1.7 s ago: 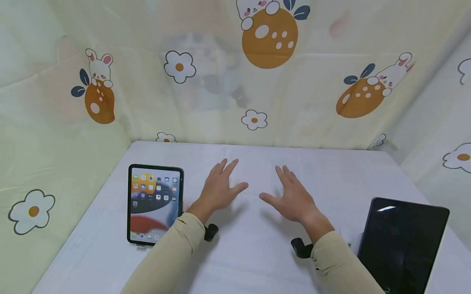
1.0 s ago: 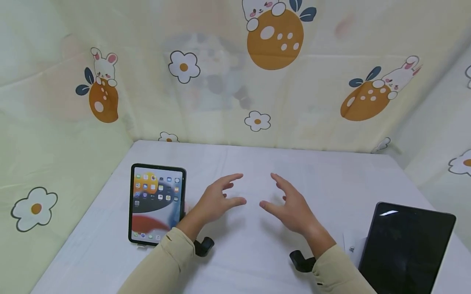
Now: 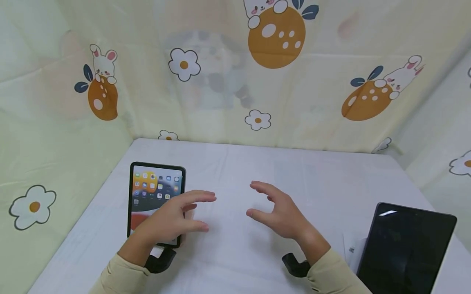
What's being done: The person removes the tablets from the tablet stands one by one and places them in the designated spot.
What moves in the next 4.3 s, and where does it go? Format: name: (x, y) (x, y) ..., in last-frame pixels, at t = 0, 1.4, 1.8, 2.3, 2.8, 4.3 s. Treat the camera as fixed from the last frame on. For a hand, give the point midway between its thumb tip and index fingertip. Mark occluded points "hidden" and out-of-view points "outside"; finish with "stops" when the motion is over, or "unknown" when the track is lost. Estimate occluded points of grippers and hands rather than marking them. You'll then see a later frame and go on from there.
left hand: (223, 209) (144, 191) (141, 186) (144, 184) (150, 184) (154, 183)
right hand: (256, 195) (238, 189) (232, 186) (214, 184) (202, 187) (186, 194)

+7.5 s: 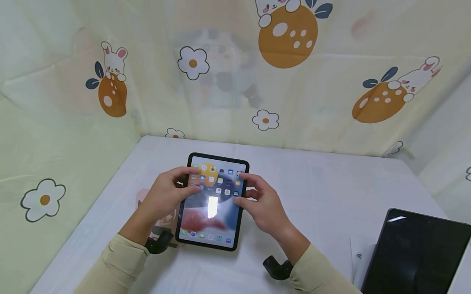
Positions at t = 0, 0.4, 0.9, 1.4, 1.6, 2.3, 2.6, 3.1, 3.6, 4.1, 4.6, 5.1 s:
small tablet with lit screen: (213, 201) (220, 203) (228, 206) (237, 210) (239, 213) (241, 218) (241, 221) (241, 220) (241, 220) (241, 221) (237, 219) (233, 217)
left hand: (209, 179) (216, 180) (225, 182) (232, 185) (235, 187) (236, 189) stops
right hand: (245, 186) (252, 188) (261, 189) (270, 193) (272, 195) (272, 200) (273, 201) (273, 200) (273, 198) (274, 199) (271, 202) (265, 203)

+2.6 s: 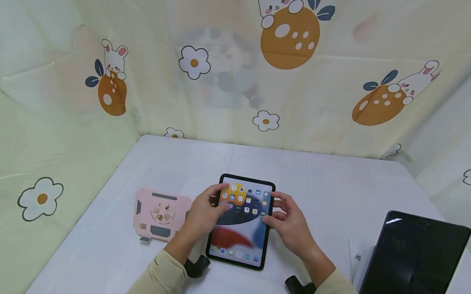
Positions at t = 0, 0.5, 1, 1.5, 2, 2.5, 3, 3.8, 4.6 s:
small tablet with lit screen: (241, 221) (241, 221) (240, 221) (240, 222) (237, 219) (233, 218) (230, 217) stops
right hand: (273, 202) (273, 201) (273, 199) (274, 200) (271, 203) (265, 204) (260, 203) (257, 205) (263, 200)

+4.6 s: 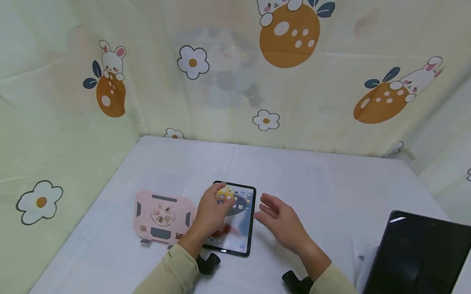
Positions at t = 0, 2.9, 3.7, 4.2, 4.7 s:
large black tablet with dark screen: (418, 258) (418, 258) (422, 260) (421, 256) (410, 249)
left hand: (238, 189) (406, 245) (408, 244) (403, 237) (386, 223)

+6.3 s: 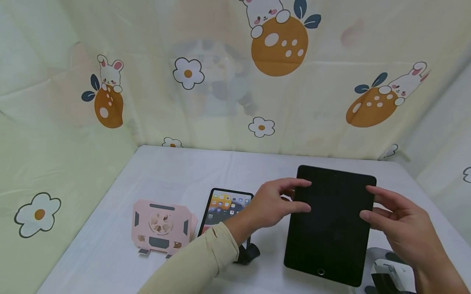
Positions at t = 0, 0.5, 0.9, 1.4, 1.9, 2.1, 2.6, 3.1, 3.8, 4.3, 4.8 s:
large black tablet with dark screen: (330, 225) (315, 221) (305, 219) (295, 220) (287, 221) (285, 222) (282, 224) stops
left hand: (315, 195) (302, 190) (294, 190) (286, 190) (279, 191) (277, 192) (276, 194) (275, 196) (272, 195) stops
right hand: (367, 195) (349, 191) (338, 189) (326, 190) (318, 194) (316, 195) (313, 197) stops

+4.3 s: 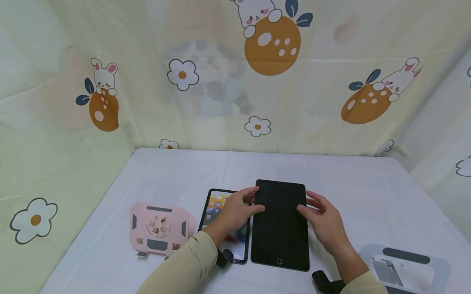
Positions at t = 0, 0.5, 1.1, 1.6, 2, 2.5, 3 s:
right hand: (309, 195) (309, 196) (303, 200) (302, 202) stops

